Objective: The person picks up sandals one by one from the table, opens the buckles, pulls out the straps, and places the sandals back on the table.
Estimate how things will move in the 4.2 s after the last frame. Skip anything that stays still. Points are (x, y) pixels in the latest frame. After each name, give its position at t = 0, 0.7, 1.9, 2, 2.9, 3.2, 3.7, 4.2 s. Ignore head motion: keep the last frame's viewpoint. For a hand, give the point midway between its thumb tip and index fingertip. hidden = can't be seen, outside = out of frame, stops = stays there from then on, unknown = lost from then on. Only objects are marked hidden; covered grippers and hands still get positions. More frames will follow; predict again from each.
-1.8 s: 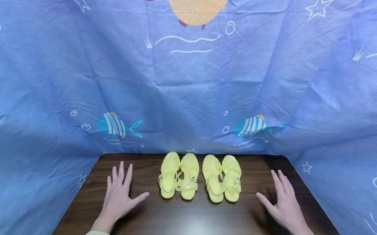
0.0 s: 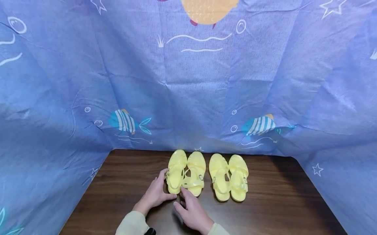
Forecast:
yellow sandal: (176, 172) (175, 173) (169, 188) (169, 190) (168, 198) stops
left hand: (172, 184) (172, 186) (165, 204) (165, 207) (159, 214) (156, 206) stops
right hand: (177, 195) (176, 196) (174, 209) (174, 210) (174, 218) (176, 206) (158, 199) (153, 205)

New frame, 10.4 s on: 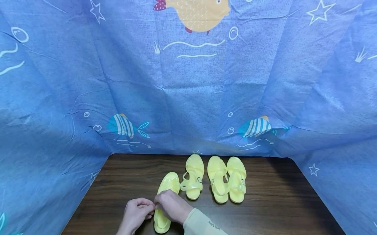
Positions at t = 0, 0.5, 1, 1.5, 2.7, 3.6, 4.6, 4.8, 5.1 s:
left hand: (152, 208) (154, 206) (159, 205) stops

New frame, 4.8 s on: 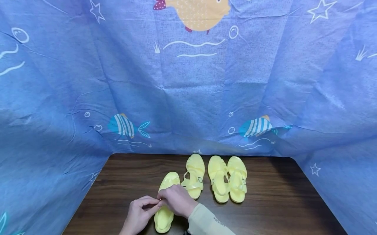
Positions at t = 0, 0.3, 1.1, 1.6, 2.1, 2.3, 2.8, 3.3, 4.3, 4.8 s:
yellow sandal: (167, 202) (167, 201) (167, 202) (166, 202) (167, 202) (166, 202) (166, 201) (166, 202) (166, 196) (166, 186)
left hand: (161, 206) (158, 205) (156, 205) (156, 205) (156, 204) (154, 205) (155, 212) (159, 220) (158, 216) (161, 203)
right hand: (157, 206) (160, 205) (158, 210) (155, 208) (154, 206) (159, 205) (171, 207) (172, 218) (165, 214) (170, 201)

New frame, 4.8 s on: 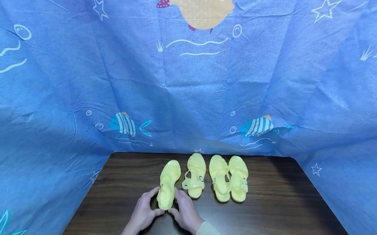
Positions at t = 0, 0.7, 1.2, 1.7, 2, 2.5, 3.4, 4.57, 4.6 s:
yellow sandal: (168, 185) (172, 176) stops
yellow sandal: (196, 176) (196, 176) (196, 176) (196, 176) (196, 176) (196, 176) (196, 176) (194, 189) (194, 189)
left hand: (162, 201) (166, 192) (166, 191) (167, 202) (171, 209) (185, 203) (192, 193) (189, 210) (189, 210)
right hand: (171, 200) (172, 192) (172, 192) (175, 200) (180, 205) (198, 197) (199, 192) (197, 207) (197, 208)

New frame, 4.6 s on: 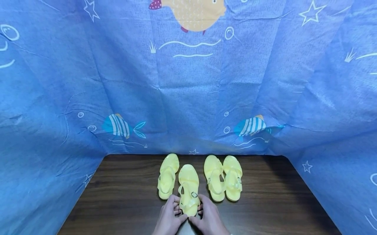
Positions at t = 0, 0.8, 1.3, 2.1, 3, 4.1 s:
yellow sandal: (189, 190) (190, 202) stops
left hand: (184, 211) (184, 226) (176, 217) (195, 215) (198, 214) (201, 216)
right hand: (192, 209) (195, 223) (199, 219) stops

